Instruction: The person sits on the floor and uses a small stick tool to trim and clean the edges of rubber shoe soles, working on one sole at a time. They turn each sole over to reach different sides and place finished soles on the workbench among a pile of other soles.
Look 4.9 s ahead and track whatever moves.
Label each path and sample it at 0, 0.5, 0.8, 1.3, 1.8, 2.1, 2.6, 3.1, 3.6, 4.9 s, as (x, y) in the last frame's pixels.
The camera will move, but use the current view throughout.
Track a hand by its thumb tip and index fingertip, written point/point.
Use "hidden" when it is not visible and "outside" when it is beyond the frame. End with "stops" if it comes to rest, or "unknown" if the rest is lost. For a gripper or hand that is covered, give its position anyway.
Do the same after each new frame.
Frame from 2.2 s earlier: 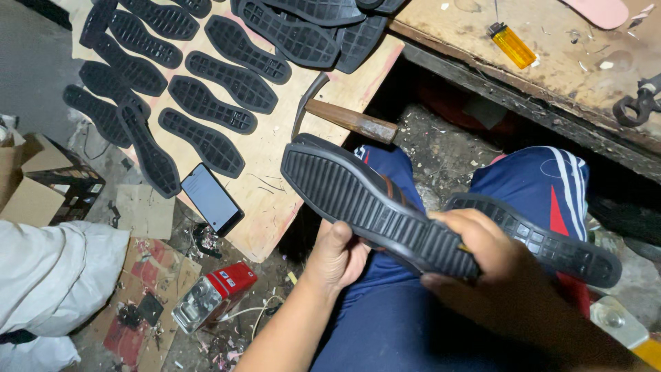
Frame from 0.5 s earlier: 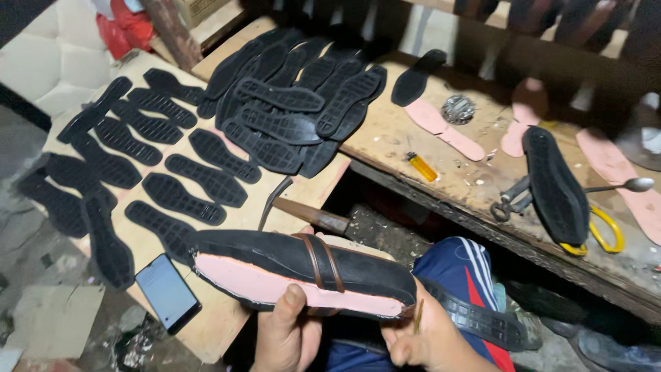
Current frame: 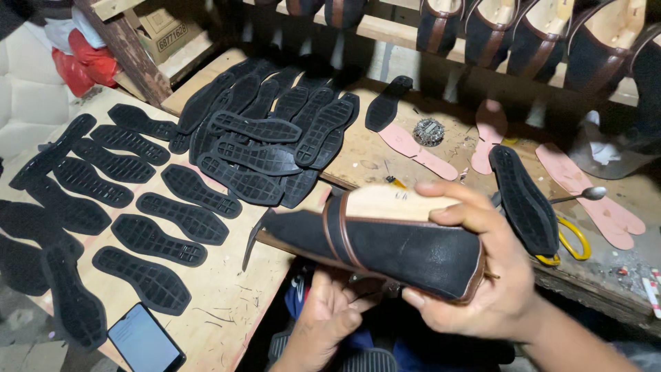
black loafer with brown strap on a last: (377, 243) outside outside outside hidden hidden hidden hidden hidden hidden
black loafer with brown strap on a last: (440, 24) (440, 24) (440, 24) outside (405, 52) (413, 92) (296, 301) (291, 366) (293, 365) (352, 324)
black ribbed rubber sole: (367, 362) (367, 362) (367, 362) (367, 362) (367, 362) (367, 362) (367, 362) (430, 277) (530, 232) (525, 282)
black ribbed rubber sole: (382, 269) (382, 269) (382, 269) (382, 269) (382, 269) (382, 269) (382, 269) (382, 269) (382, 269) (363, 328)
thin yellow stick tool: (492, 276) outside outside (326, 2) (358, 115) (379, 186) (415, 310) (457, 289) (553, 239) (412, 316)
left hand: (354, 312)/(349, 252) (341, 276)/(335, 263) (341, 262)/(336, 250) (343, 246)/(340, 241) (345, 256)/(342, 251) (364, 283)/(357, 263) (257, 289)/(261, 271) (270, 344)/(268, 324) (286, 346)/(281, 325) (306, 302)/(333, 274)
right hand: (409, 288)/(439, 213) (364, 5)/outside outside (341, 2)/outside outside (469, 113)/(447, 100) (403, 346)/(392, 299) (450, 303)/(450, 291) (533, 248)/(541, 225) (391, 331)/(380, 327)

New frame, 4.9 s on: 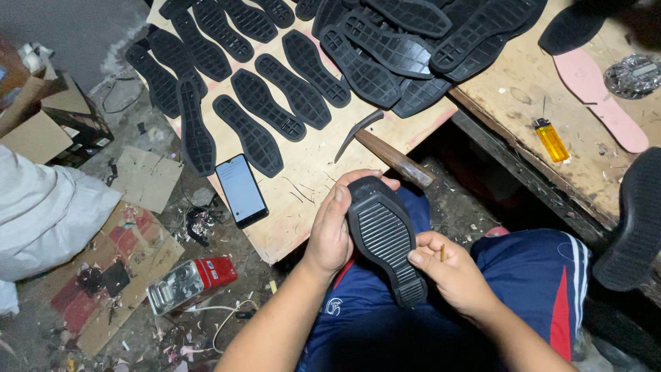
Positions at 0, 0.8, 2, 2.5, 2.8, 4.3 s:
black loafer with brown strap on a last: (380, 236) (377, 237) (338, 224) (373, 243) (405, 248) (430, 255)
black ribbed rubber sole: (388, 243) (385, 241) (344, 218) (392, 241) (431, 244) (420, 259)
thin yellow stick tool: (442, 252) (442, 249) (412, 266) (451, 264) (465, 271) hidden
left hand: (338, 186)/(376, 175) (379, 209)/(374, 173) (357, 223)/(324, 197) (402, 273)/(378, 216) (435, 313)/(406, 233) (432, 298)/(433, 242)
right hand: (414, 255)/(405, 248) (413, 249)/(405, 241) (382, 280)/(390, 243) (419, 269)/(407, 238) (427, 281)/(421, 244) (452, 311)/(455, 281)

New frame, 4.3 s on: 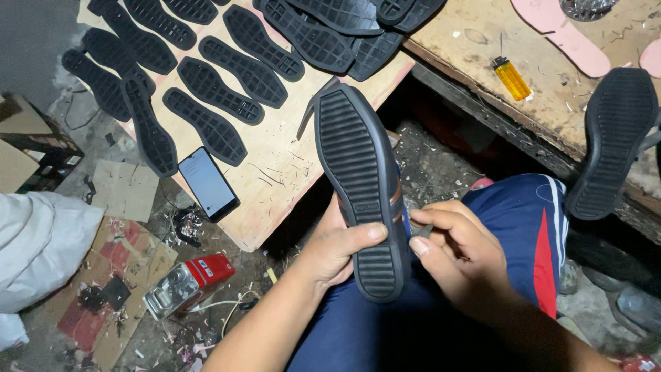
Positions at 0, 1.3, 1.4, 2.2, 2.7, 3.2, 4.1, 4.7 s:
black loafer with brown strap on a last: (380, 191) (363, 201) (347, 190) (341, 178) (322, 173) (330, 180) (362, 171) (351, 174)
black ribbed rubber sole: (359, 191) (389, 190) (367, 178) (356, 162) (325, 160) (330, 170) (335, 180) (321, 181)
thin yellow stick tool: hidden (472, 215) hidden hidden hidden (431, 257) (395, 214) (393, 232)
left hand: (383, 231)/(385, 180) (413, 231)/(374, 182) (401, 204)/(360, 168) (362, 177)/(345, 157) (346, 167)/(344, 149) (353, 177)/(351, 150) (377, 224)/(369, 176) (366, 225)/(360, 183)
right hand: (416, 245)/(415, 216) (427, 217)/(424, 211) (412, 236)/(418, 200) (395, 247)/(414, 191) (399, 254)/(410, 196) (382, 254)/(401, 197) (405, 255)/(404, 228) (408, 274)/(402, 253)

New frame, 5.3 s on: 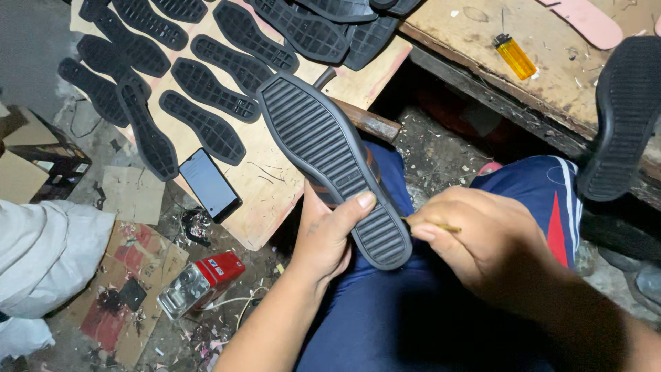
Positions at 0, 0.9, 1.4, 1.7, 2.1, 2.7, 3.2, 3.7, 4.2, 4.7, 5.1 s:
black loafer with brown strap on a last: (341, 178) (326, 186) (324, 187) (322, 183) (319, 180) (314, 174) (311, 176) (313, 178) (343, 186) (369, 176) (355, 194)
black ribbed rubber sole: (333, 170) (337, 173) (336, 173) (336, 169) (333, 164) (328, 159) (324, 160) (324, 161) (358, 165) (350, 177) (361, 178)
thin yellow stick tool: (434, 224) (433, 234) (433, 235) (423, 239) (417, 235) (389, 237) (379, 227) (409, 231) (397, 223) (418, 211) (416, 209)
left hand: (371, 197)/(360, 158) (362, 179)/(361, 163) (359, 177)/(358, 161) (360, 175)/(353, 159) (359, 174)/(340, 161) (359, 170)/(324, 160) (357, 171)/(319, 161) (357, 176)/(321, 160) (396, 198)/(342, 162) (372, 214)/(369, 169) (383, 226)/(364, 163)
right hand: (421, 234)/(422, 225) (427, 242)/(424, 238) (421, 243)/(419, 235) (412, 248)/(410, 240) (405, 248)/(404, 238) (386, 252)/(378, 232) (389, 256)/(382, 239) (420, 243)/(420, 235) (401, 239)/(391, 219) (440, 223)/(436, 217) (439, 206)/(432, 189)

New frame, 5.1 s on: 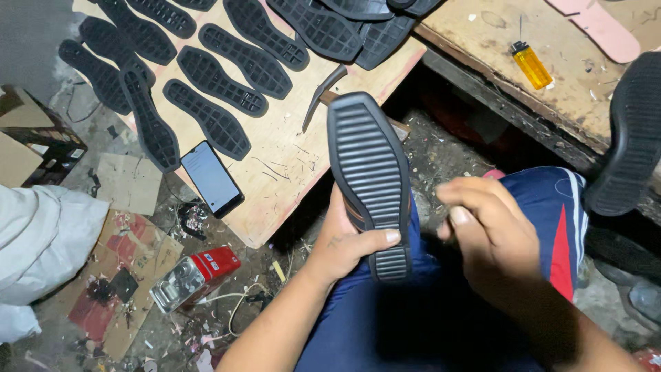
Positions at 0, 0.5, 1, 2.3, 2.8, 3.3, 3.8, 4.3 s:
black loafer with brown strap on a last: (367, 202) (376, 206) (366, 205) (397, 194) (390, 204) (367, 208) (353, 207) (344, 199)
black ribbed rubber sole: (373, 186) (386, 201) (371, 213) (393, 211) (391, 217) (367, 222) (350, 221) (329, 212)
thin yellow stick tool: (428, 221) (424, 218) (406, 235) (416, 209) (432, 207) (398, 208) (380, 219) (380, 227)
left hand: (394, 237)/(376, 169) (389, 237)/(372, 166) (378, 202)/(367, 167) (419, 216)/(403, 181) (411, 216)/(397, 185) (378, 213)/(364, 181) (351, 205)/(338, 177) (310, 181)/(303, 165)
right hand: (455, 219)/(448, 202) (399, 227)/(401, 181) (386, 248)/(411, 184) (457, 236)/(448, 223) (467, 239)/(464, 226) (428, 258)/(421, 235) (404, 270)/(393, 247) (399, 266)/(388, 246)

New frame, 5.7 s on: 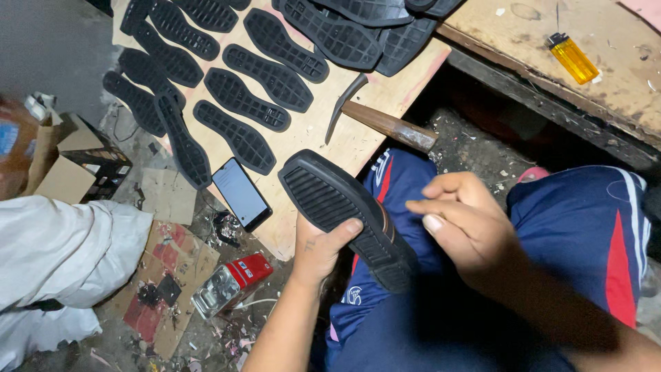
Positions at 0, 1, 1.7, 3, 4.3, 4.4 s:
black loafer with brown strap on a last: (367, 210) (368, 215) (377, 215) (543, 244) (500, 240) (502, 245)
black ribbed rubber sole: (346, 220) (342, 234) (342, 225) (541, 260) (508, 221) (509, 226)
thin yellow stick tool: hidden (389, 244) (403, 260) (620, 266) hidden hidden
left hand: (362, 223)/(355, 194) (375, 256)/(364, 200) (357, 226)/(355, 190) (529, 282)/(556, 222) (456, 242)/(466, 208) (456, 247)/(463, 217)
right hand: (431, 227)/(416, 209) (408, 308)/(395, 278) (413, 311)/(415, 291) (578, 259)/(580, 242) (598, 219)/(601, 238) (599, 225)/(598, 240)

